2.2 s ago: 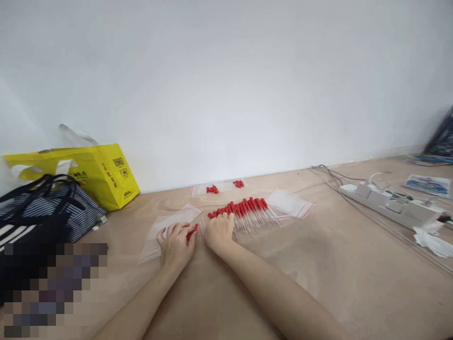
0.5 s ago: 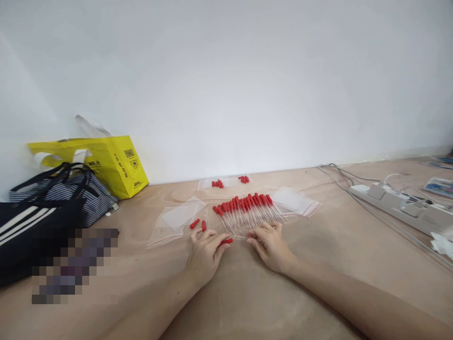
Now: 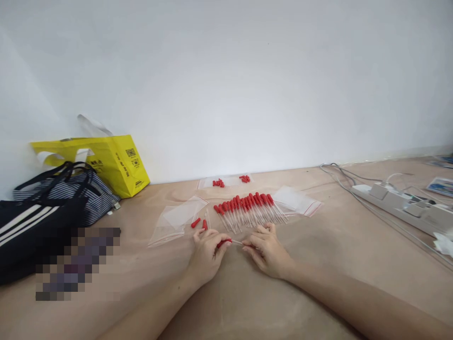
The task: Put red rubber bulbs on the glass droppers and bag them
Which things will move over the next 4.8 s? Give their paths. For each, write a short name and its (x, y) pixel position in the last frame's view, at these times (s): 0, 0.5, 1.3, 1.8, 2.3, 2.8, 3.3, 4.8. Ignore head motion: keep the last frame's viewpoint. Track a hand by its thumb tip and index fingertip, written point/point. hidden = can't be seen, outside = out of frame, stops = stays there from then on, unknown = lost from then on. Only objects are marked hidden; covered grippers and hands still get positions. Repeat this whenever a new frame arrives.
red rubber bulb: (224, 243) (228, 250) (224, 250) (216, 218) (214, 212) stops
red rubber bulb: (205, 224) (205, 224) (205, 224) (205, 224) (198, 226) (198, 226) (187, 223) (227, 246)
clear glass dropper tube: (241, 244) (242, 249) (238, 249) (223, 229) (217, 226) stops
left hand: (228, 241)/(230, 244) (233, 249)/(234, 254) (229, 250)/(230, 252) (200, 229)/(200, 224) (203, 228)/(205, 226) (201, 228)/(204, 224) (187, 222)/(191, 213) (227, 245)/(231, 245)
right hand: (247, 247)/(245, 250) (248, 249)/(244, 252) (244, 248)/(243, 248) (228, 230)/(228, 236) (207, 246)/(212, 237) (211, 225)/(214, 228) (208, 220)/(211, 218) (260, 239)/(255, 242)

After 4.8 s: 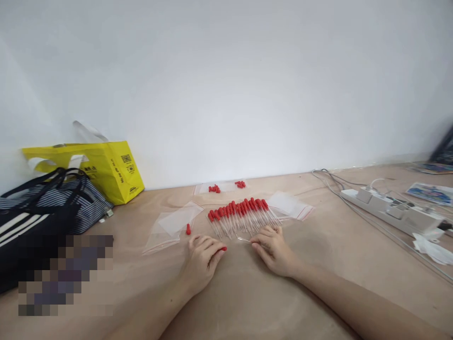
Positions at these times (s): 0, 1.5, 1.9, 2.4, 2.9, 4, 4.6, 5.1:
red rubber bulb: (223, 248) (229, 260) (228, 260) (221, 253) (217, 233) (207, 215) stops
clear glass dropper tube: (246, 241) (240, 257) (239, 259) (237, 253) (233, 243) (214, 226) stops
left hand: (223, 250)/(227, 251) (231, 260)/(231, 266) (232, 260)/(232, 266) (224, 253)/(225, 257) (217, 239)/(211, 226) (197, 220)/(196, 221) (192, 230)/(192, 228) (188, 228)/(194, 226)
right hand: (256, 244)/(251, 247) (246, 257)/(242, 261) (242, 257)/(240, 265) (245, 255)/(245, 259) (242, 247)/(243, 260) (245, 244)/(245, 248) (208, 221)/(212, 224) (212, 220)/(212, 221)

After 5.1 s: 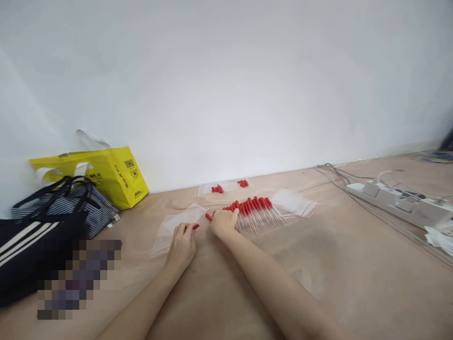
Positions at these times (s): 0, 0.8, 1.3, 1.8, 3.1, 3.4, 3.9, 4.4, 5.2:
red rubber bulb: (195, 227) (231, 245) (231, 246) (234, 254) (233, 255) (231, 250) (207, 223) (218, 219) (211, 216)
clear glass dropper tube: hidden (247, 242) (244, 247) (245, 251) (246, 253) (245, 249) (224, 235) (223, 230) (218, 228)
left hand: (193, 230)/(199, 227) (232, 247)/(234, 245) (233, 248)/(235, 249) (235, 253)/(238, 258) (236, 257)/(238, 258) (235, 254)/(236, 251) (216, 223)/(214, 221) (220, 208)/(218, 207) (210, 249)/(212, 240)
right hand: (216, 221)/(217, 222) (261, 245)/(251, 244) (253, 250)/(245, 249) (260, 250)/(250, 253) (254, 251)/(248, 255) (251, 249)/(246, 253) (250, 250)/(244, 242) (255, 245)/(249, 244) (261, 277)/(247, 252)

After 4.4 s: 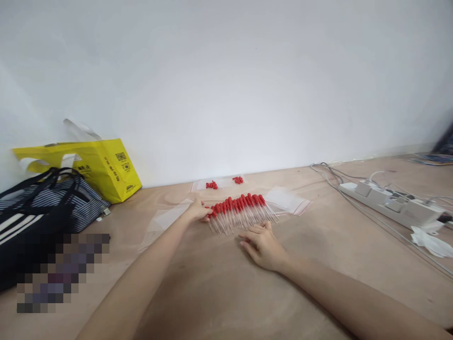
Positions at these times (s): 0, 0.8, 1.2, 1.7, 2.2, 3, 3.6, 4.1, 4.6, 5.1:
clear zip bag: (173, 215) (173, 215) (178, 213) (180, 212) (213, 261) (215, 269) (219, 265) (218, 265) (222, 263) (223, 263)
glass dropper with red bulb: hidden hidden hidden hidden hidden hidden hidden (257, 209) (262, 217) (243, 241)
left hand: (213, 205)/(210, 204) (200, 246)/(203, 237) (186, 217)/(183, 221) (184, 215)/(182, 212) (206, 273)/(207, 272) (223, 290)/(223, 243) (217, 280)/(220, 247) (218, 280)/(220, 249) (220, 276)/(223, 247) (221, 275)/(224, 245)
right hand: (244, 243)/(239, 241) (248, 274)/(236, 249) (249, 273)/(236, 248) (248, 273)/(236, 248) (249, 270)/(237, 248) (249, 312)/(228, 282) (245, 222)/(247, 225) (244, 208)/(247, 205) (257, 213)/(260, 201) (249, 233)/(249, 233)

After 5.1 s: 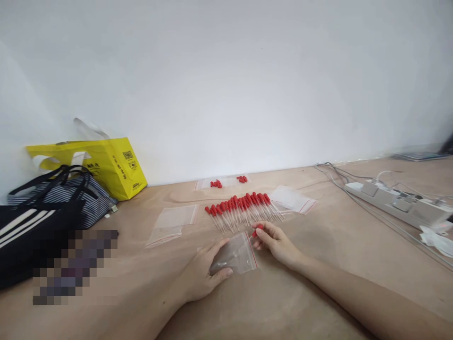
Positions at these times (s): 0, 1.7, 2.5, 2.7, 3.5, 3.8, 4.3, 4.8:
clear zip bag: (233, 257) (241, 254) stops
glass dropper with red bulb: (250, 238) (241, 244) stops
glass dropper with red bulb: hidden (252, 197) (273, 224) (259, 238) (242, 248) stops
glass dropper with red bulb: hidden hidden hidden hidden (265, 202) (261, 197) (263, 195) (276, 224)
left hand: (229, 270)/(231, 241) (221, 271)/(228, 251) stops
right hand: (256, 230)/(255, 230) (252, 195)/(250, 191) (274, 217)/(277, 214) (265, 234)/(265, 231) (261, 196)/(261, 197) (252, 190)/(254, 192) (263, 178)/(261, 183) (285, 207)/(282, 212)

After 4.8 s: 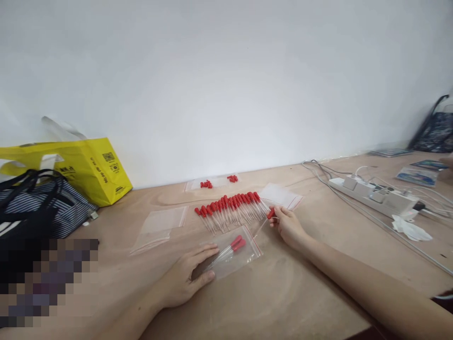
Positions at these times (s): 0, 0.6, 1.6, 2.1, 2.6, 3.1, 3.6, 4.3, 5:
glass dropper with red bulb: (265, 222) (241, 248) (232, 251) stops
glass dropper with red bulb: hidden hidden (227, 201) (250, 200) (256, 231) (242, 252) (236, 252) stops
glass dropper with red bulb: hidden hidden hidden hidden hidden hidden hidden (257, 199) (253, 236)
right hand: (273, 205)/(271, 210) (252, 247)/(250, 242) (222, 195)/(226, 197) (253, 184)/(254, 190) (261, 216)/(263, 221) (254, 249)/(250, 236) (250, 242)/(247, 230) (251, 187)/(253, 190) (259, 218)/(263, 225)

